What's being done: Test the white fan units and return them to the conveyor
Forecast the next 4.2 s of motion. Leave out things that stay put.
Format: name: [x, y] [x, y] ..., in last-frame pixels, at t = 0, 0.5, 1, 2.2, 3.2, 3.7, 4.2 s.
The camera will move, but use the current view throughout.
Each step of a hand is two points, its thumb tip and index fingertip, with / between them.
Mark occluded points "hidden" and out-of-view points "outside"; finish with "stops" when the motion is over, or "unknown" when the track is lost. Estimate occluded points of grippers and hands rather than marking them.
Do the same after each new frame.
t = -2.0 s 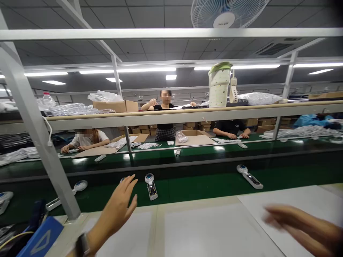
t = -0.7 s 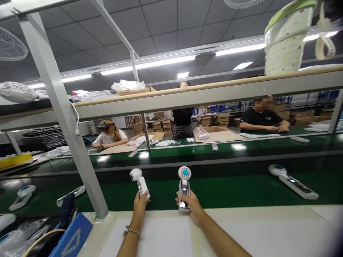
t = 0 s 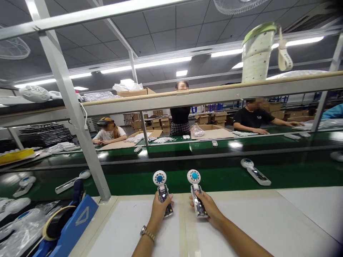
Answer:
white handheld fan: [163, 193] [163, 195] [163, 197] [171, 198] stops
left hand: [173, 194]/[167, 192] [169, 194]/[163, 192] [166, 198]/[163, 192] [174, 202]/[171, 195] [174, 203]/[171, 196] [175, 204]/[171, 195] [175, 206]/[171, 195]
right hand: [195, 190]/[195, 192] [199, 190]/[198, 188] [199, 195]/[197, 190] [198, 199]/[193, 193] [198, 199]/[194, 193] [198, 199]/[194, 193] [199, 203]/[193, 192]

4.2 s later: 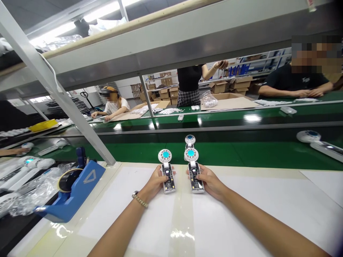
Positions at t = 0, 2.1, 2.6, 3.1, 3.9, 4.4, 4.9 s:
white handheld fan: [167, 171] [125, 147] stops
white handheld fan: [194, 171] [203, 144] stops
white handheld fan: [190, 143] [157, 145] [159, 143] [196, 166] stops
white handheld fan: [320, 146] [266, 139] [241, 147] [214, 162] [211, 165] stops
left hand: [170, 177]/[168, 166] [165, 140]/[161, 139] [166, 143]/[162, 145] [202, 167]/[197, 161] [199, 172]/[197, 162] stops
right hand: [195, 177]/[192, 165] [250, 135]/[254, 134] [232, 152]/[236, 150] [210, 161]/[208, 156] [210, 167]/[207, 158] stops

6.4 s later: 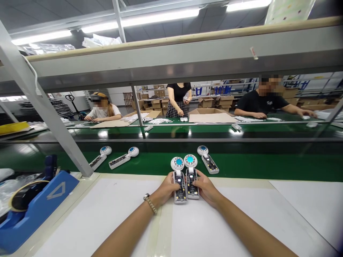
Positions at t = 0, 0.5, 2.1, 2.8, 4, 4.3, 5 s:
white handheld fan: [179, 180] [178, 179] [129, 163] stops
white handheld fan: [192, 177] [191, 175] [103, 153] stops
white handheld fan: [208, 159] [208, 159] [208, 159] [158, 155] [185, 186] [184, 187] [182, 188]
left hand: [182, 187]/[181, 174] [183, 188]/[181, 175] [161, 170]/[156, 158] [164, 171]/[162, 164] [178, 180]/[180, 169] [178, 181]/[180, 166] [180, 181]/[174, 162]
right hand: [192, 183]/[190, 169] [191, 183]/[190, 168] [213, 173]/[210, 170] [201, 183]/[200, 188] [187, 186]/[184, 177] [186, 188]/[183, 178] [185, 190]/[181, 178]

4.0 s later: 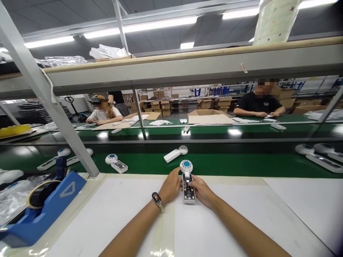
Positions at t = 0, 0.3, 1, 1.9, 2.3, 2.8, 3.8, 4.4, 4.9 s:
white handheld fan: [188, 182] [186, 182] [184, 183] [183, 186] [183, 186] [182, 187] [201, 164] [195, 159] [176, 158]
white handheld fan: [317, 158] [317, 158] [317, 158] [317, 158] [317, 158] [317, 158] [317, 158] [317, 158] [229, 154]
left hand: [180, 179]/[182, 168] [180, 179]/[181, 166] [181, 180]/[176, 162] [176, 182]/[181, 165] [177, 182]/[181, 164] [177, 182]/[181, 165] [182, 181]/[183, 177] [181, 183]/[186, 181] [180, 182]/[185, 183]
right hand: [188, 184]/[185, 176] [187, 186]/[184, 177] [187, 187]/[182, 177] [186, 194]/[181, 179] [186, 194]/[181, 179] [186, 194]/[181, 180] [202, 169]/[205, 161] [204, 174]/[198, 172] [227, 164]/[227, 159]

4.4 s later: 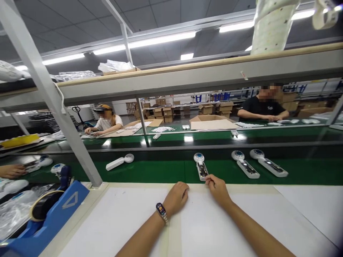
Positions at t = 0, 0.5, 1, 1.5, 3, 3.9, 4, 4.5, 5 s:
white handheld fan: [201, 166] [119, 141] stops
white handheld fan: [245, 163] [236, 160] [224, 164] [193, 191] [192, 200] [193, 201] [193, 201] [193, 192] [199, 168]
left hand: [186, 192]/[191, 190] [185, 191]/[191, 192] [185, 192]/[192, 190] [181, 186]/[181, 169] [185, 189]/[191, 176] [184, 189]/[191, 176] [184, 189]/[191, 176] [184, 189]/[190, 176] [181, 189]/[188, 176]
right hand: [211, 182]/[203, 180] [234, 171]/[233, 165] [222, 174]/[226, 174] [203, 196]/[200, 187] [197, 203]/[194, 204] [198, 207]/[192, 202] [198, 208]/[192, 202] [198, 208]/[192, 202] [196, 203]/[190, 199]

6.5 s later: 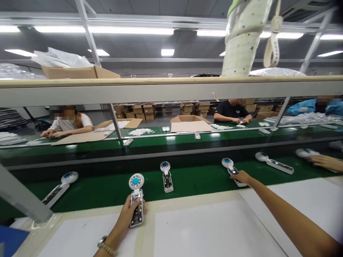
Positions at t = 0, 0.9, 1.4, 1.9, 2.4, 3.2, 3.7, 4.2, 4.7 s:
white handheld fan: [137, 200] [143, 208] stops
left hand: [142, 198]/[140, 196] [146, 213]/[146, 201] [146, 214]/[146, 202] [147, 214]/[147, 201] [147, 214]/[146, 202] [147, 214]/[147, 200] stops

